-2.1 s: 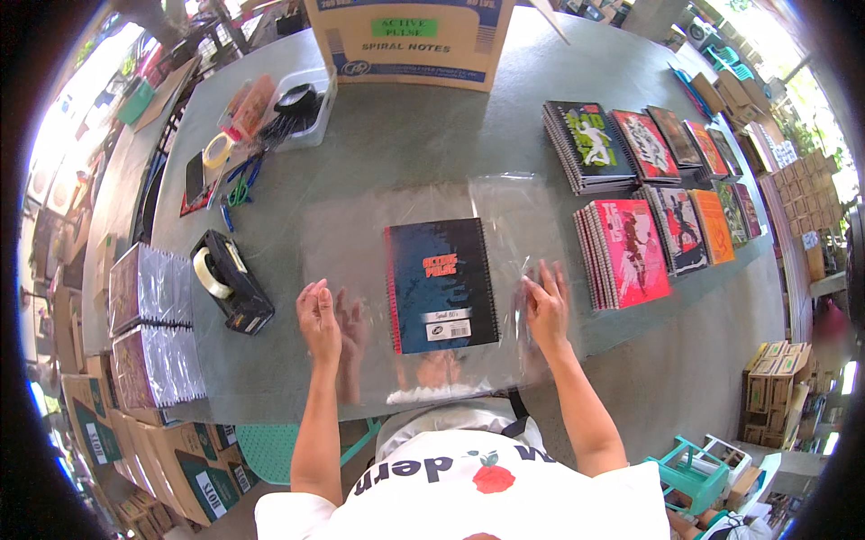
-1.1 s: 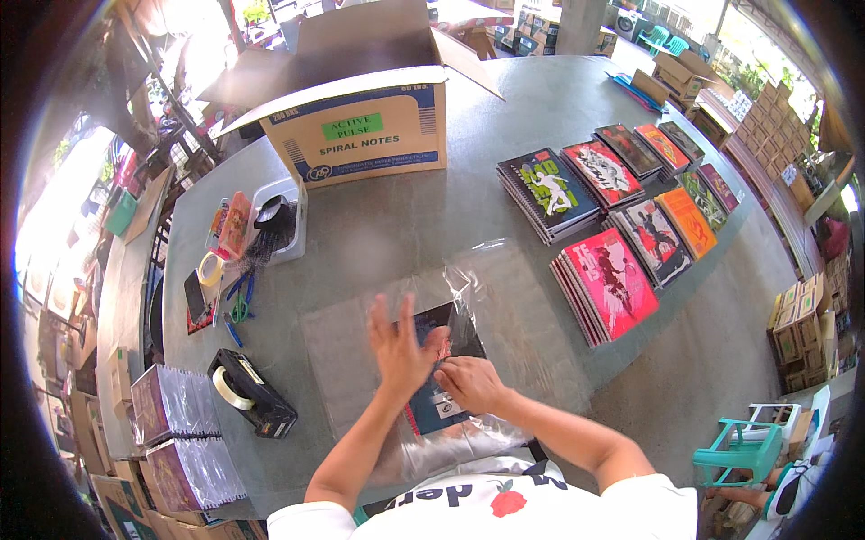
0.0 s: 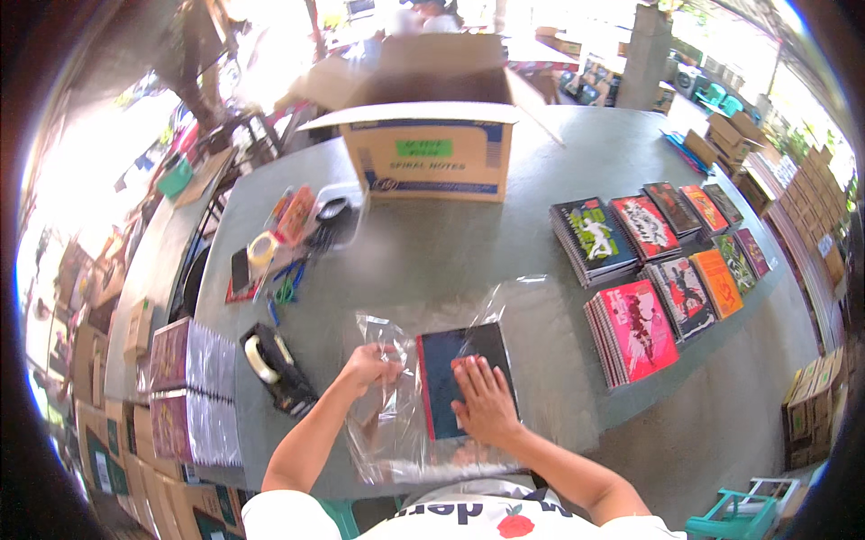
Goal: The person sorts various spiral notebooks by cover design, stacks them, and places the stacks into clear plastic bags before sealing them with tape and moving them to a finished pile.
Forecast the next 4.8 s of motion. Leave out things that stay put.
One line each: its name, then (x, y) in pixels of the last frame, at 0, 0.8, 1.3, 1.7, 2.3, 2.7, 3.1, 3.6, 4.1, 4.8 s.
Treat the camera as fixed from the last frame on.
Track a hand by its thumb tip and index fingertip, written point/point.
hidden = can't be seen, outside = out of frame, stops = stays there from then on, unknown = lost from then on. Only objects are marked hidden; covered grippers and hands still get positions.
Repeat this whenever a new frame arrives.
stack of spiral notebooks with dark blue back cover: (465, 378) (465, 378) (465, 378) (465, 378) (465, 378) (465, 378) (465, 378) (472, 375) (478, 371) (488, 363)
clear plastic wrapping sheet: (432, 391) (465, 380) (462, 389) (466, 384) (465, 387) (471, 384) (466, 383) (470, 369) (470, 365) (489, 366)
left hand: (394, 350)/(388, 344) (469, 390)/(460, 394) (473, 402)/(463, 402) (478, 405)/(471, 398) (277, 387)/(274, 391) (311, 421)/(303, 425) (488, 366)/(470, 361) (443, 368)/(414, 353) (424, 393)/(429, 335) (467, 397)/(486, 349)
right hand: (458, 403)/(460, 371) (474, 420)/(455, 362) (418, 353)/(413, 323) (483, 399)/(464, 381) (483, 392)/(473, 347) (486, 393)/(476, 338) (474, 398)/(473, 338) (496, 370)/(507, 348) (562, 329)/(529, 278) (524, 381)/(533, 351)

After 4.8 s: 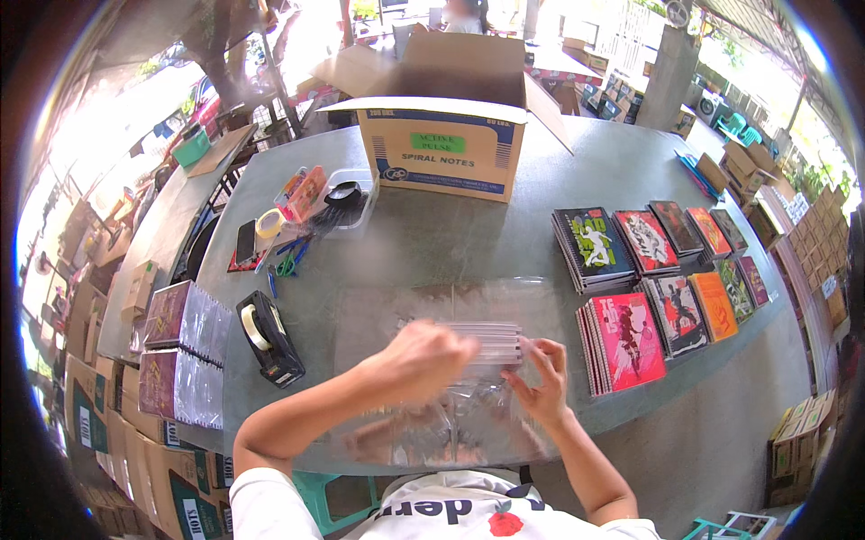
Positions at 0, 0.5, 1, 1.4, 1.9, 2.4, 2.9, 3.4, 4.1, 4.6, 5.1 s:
stack of spiral notebooks with dark blue back cover: (473, 351) (470, 354) (455, 354) (462, 346) (466, 361) (468, 358) (454, 361) (454, 357) (460, 356) (454, 369) (460, 370)
clear plastic wrapping sheet: (473, 354) (471, 353) (458, 350) (462, 346) (466, 364) (465, 365) (452, 366) (454, 362) (441, 350) (454, 369) (459, 360)
left hand: (448, 380)/(472, 335) (457, 357)/(450, 351) (427, 387)/(429, 365) (446, 349)/(437, 325) (432, 396)/(451, 375) (258, 349)/(255, 352) (273, 382)/(275, 390) (463, 369)/(462, 379) (447, 388)/(451, 363) (347, 332)/(376, 341) (443, 344)/(440, 302)
right hand: (507, 374)/(519, 344) (487, 388)/(474, 367) (473, 368)/(476, 362) (477, 356)/(489, 327) (481, 395)/(473, 369) (485, 374)/(486, 364) (492, 368)/(476, 350) (481, 379)/(463, 354) (518, 373)/(513, 313) (525, 343)/(497, 347) (491, 396)/(508, 364)

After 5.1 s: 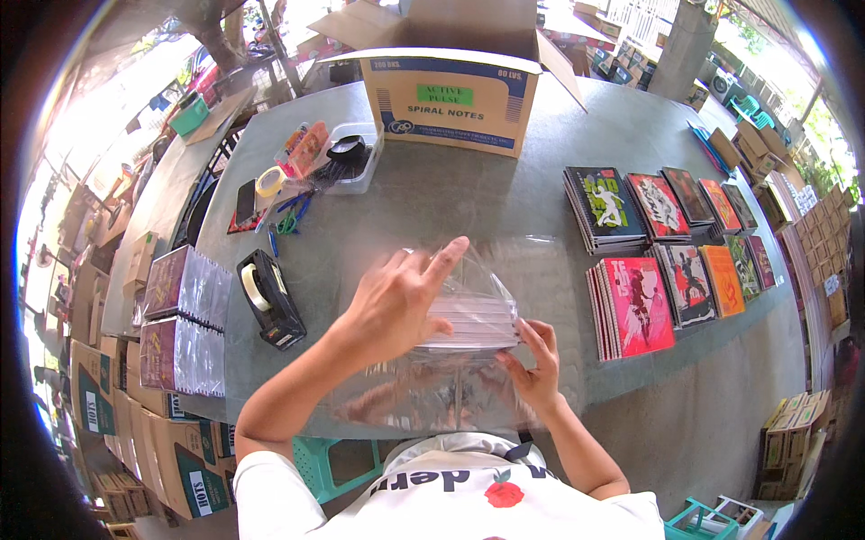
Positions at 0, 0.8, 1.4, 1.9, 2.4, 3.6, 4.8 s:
stack of spiral notebooks with dark blue back cover: (466, 328) (461, 329) (453, 337) (458, 338) (457, 327) (465, 346) (448, 329)
clear plastic wrapping sheet: (466, 317) (456, 342) (453, 344) (457, 328) (458, 325) (467, 350) (450, 327)
left hand: (451, 299)/(448, 253) (456, 337)/(454, 335) (437, 301)/(430, 286) (439, 365)/(436, 318) (441, 327)/(442, 299) (439, 359)/(420, 293) (453, 354)/(447, 355)
right hand: (499, 356)/(516, 322) (482, 366)/(464, 339) (469, 380)/(461, 353) (477, 367)/(465, 344) (480, 320)/(489, 302) (476, 367)/(447, 332) (481, 357)/(444, 326)

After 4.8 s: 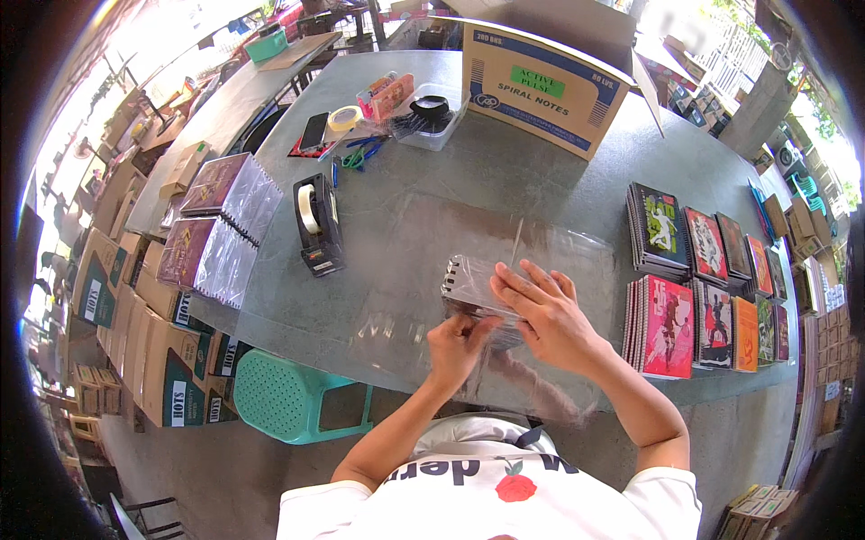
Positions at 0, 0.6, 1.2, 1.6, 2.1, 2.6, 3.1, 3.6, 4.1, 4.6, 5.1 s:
stack of spiral notebooks with dark blue back cover: (493, 294) (470, 329) (182, 184) (203, 185) (205, 183) (228, 187) stops
clear plastic wrapping sheet: (493, 294) (470, 329) (182, 184) (203, 185) (205, 183) (228, 187) stops
navy and green badminton notebook: (660, 224) (660, 224) (660, 224) (660, 224) (660, 224) (660, 224) (639, 211) (777, 308) (735, 334) hidden hidden
pink tennis notebook: (669, 327) (669, 327) (669, 327) (669, 327) (669, 327) (669, 327) (669, 327) (669, 327) (653, 302) (736, 328) (722, 357)
navy, white and red karate notebook: (714, 324) (714, 324) (714, 324) (714, 324) (714, 324) (714, 324) (714, 324) (714, 324) (714, 324) (705, 329) (791, 342)
left hand: (491, 321)/(483, 321) (420, 352)/(415, 328) (162, 195)/(168, 194) (189, 194)/(196, 193) (183, 190)/(199, 192) (576, 219)/(566, 197) (621, 234)/(587, 223) (762, 315)/(771, 293) (637, 304)/(622, 296) (703, 371)/(703, 353) (775, 330)/(785, 327)
right hand: (519, 328)/(494, 287) (515, 326)/(493, 337) (521, 314)/(515, 298) (507, 331)/(501, 322) (518, 371)/(514, 360) (646, 467)/(644, 457) (692, 474)/(693, 468) (759, 314)/(769, 293) (740, 332)/(737, 322) (752, 326)/(750, 312) (755, 317)/(740, 319)

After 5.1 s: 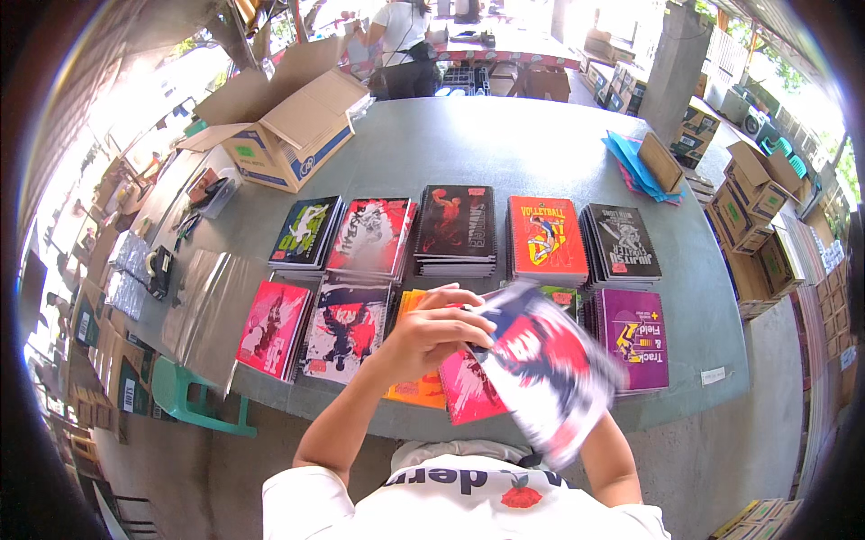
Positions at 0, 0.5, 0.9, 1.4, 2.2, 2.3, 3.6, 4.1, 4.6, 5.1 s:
pink tennis notebook: (470, 385) (459, 328) hidden hidden hidden hidden hidden hidden hidden hidden
navy, white and red karate notebook: (547, 371) (493, 371) (564, 401) hidden hidden hidden hidden hidden hidden hidden
black basketball notebook: (457, 221) (457, 221) (532, 326) (547, 368) hidden hidden hidden hidden hidden hidden
orange gymnastics notebook: (416, 364) (416, 364) (416, 364) (459, 305) (604, 410) (601, 408) hidden hidden hidden hidden
red and white baseball notebook: (370, 236) (370, 236) (370, 236) (370, 236) (397, 208) (418, 203) (536, 442) hidden hidden hidden
green soccer notebook: (564, 300) (564, 300) (564, 300) (564, 300) (564, 300) (564, 300) (655, 380) (675, 386) (672, 406) (667, 381)
orange-red volleyball notebook: (547, 235) (547, 235) (547, 235) (547, 235) (547, 235) (547, 235) (553, 235) (552, 402) (540, 368) (611, 404)
black jiujitsu notebook: (623, 242) (623, 242) (623, 242) (623, 242) (623, 242) (623, 242) (623, 242) (619, 237) (584, 406) (559, 440)
left hand: (466, 345)/(486, 339) (457, 271)/(452, 239) (505, 385)/(516, 365) (474, 374)/(470, 345) (369, 201)/(357, 204) (389, 199)/(380, 205) (549, 267)/(550, 257) (610, 278)/(613, 256) (545, 410)/(572, 398) (618, 338)/(635, 333)
right hand: (537, 323)/(519, 327) (574, 339)/(527, 343) (586, 350)/(577, 346) (586, 360)/(582, 343) (625, 419)/(624, 404) (627, 417)/(623, 403) (612, 443)/(606, 427) (601, 441)/(602, 429) (604, 459)/(590, 444) (579, 453)/(587, 440)

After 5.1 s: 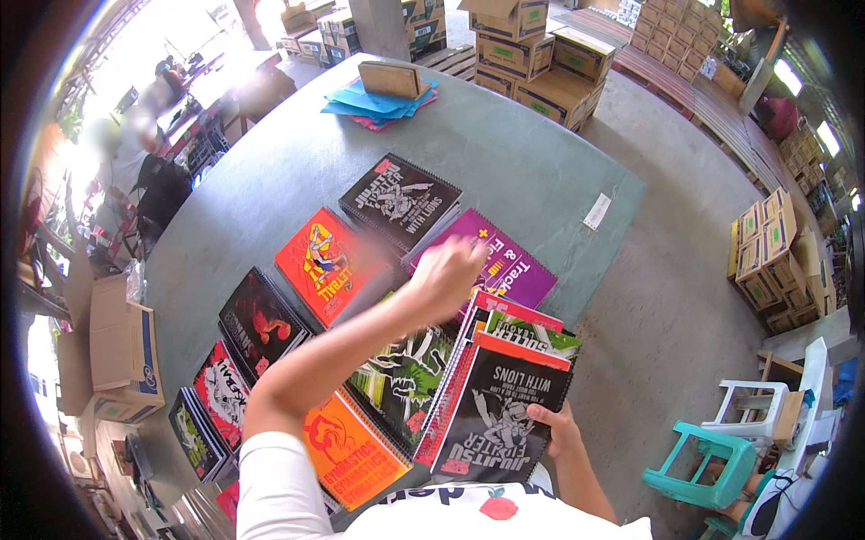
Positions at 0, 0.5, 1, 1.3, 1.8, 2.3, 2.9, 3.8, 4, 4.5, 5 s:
navy and green badminton notebook: hidden hidden hidden hidden outside outside outside hidden hidden hidden (222, 536)
purple track and field notebook: (487, 263) (454, 190) (517, 410) hidden hidden hidden hidden hidden hidden hidden hidden
stack of assorted sports spiral notebooks: hidden hidden (500, 401) outside outside outside outside outside outside outside (222, 536)
left hand: (464, 289)/(476, 268) (424, 225)/(419, 201) (424, 450)/(434, 430) outside outside outside outside outside outside outside outside
right hand: (529, 412)/(529, 384) (533, 396)/(523, 380) (549, 401)/(527, 385) (420, 508)/(396, 492) outside outside outside outside outside outside outside

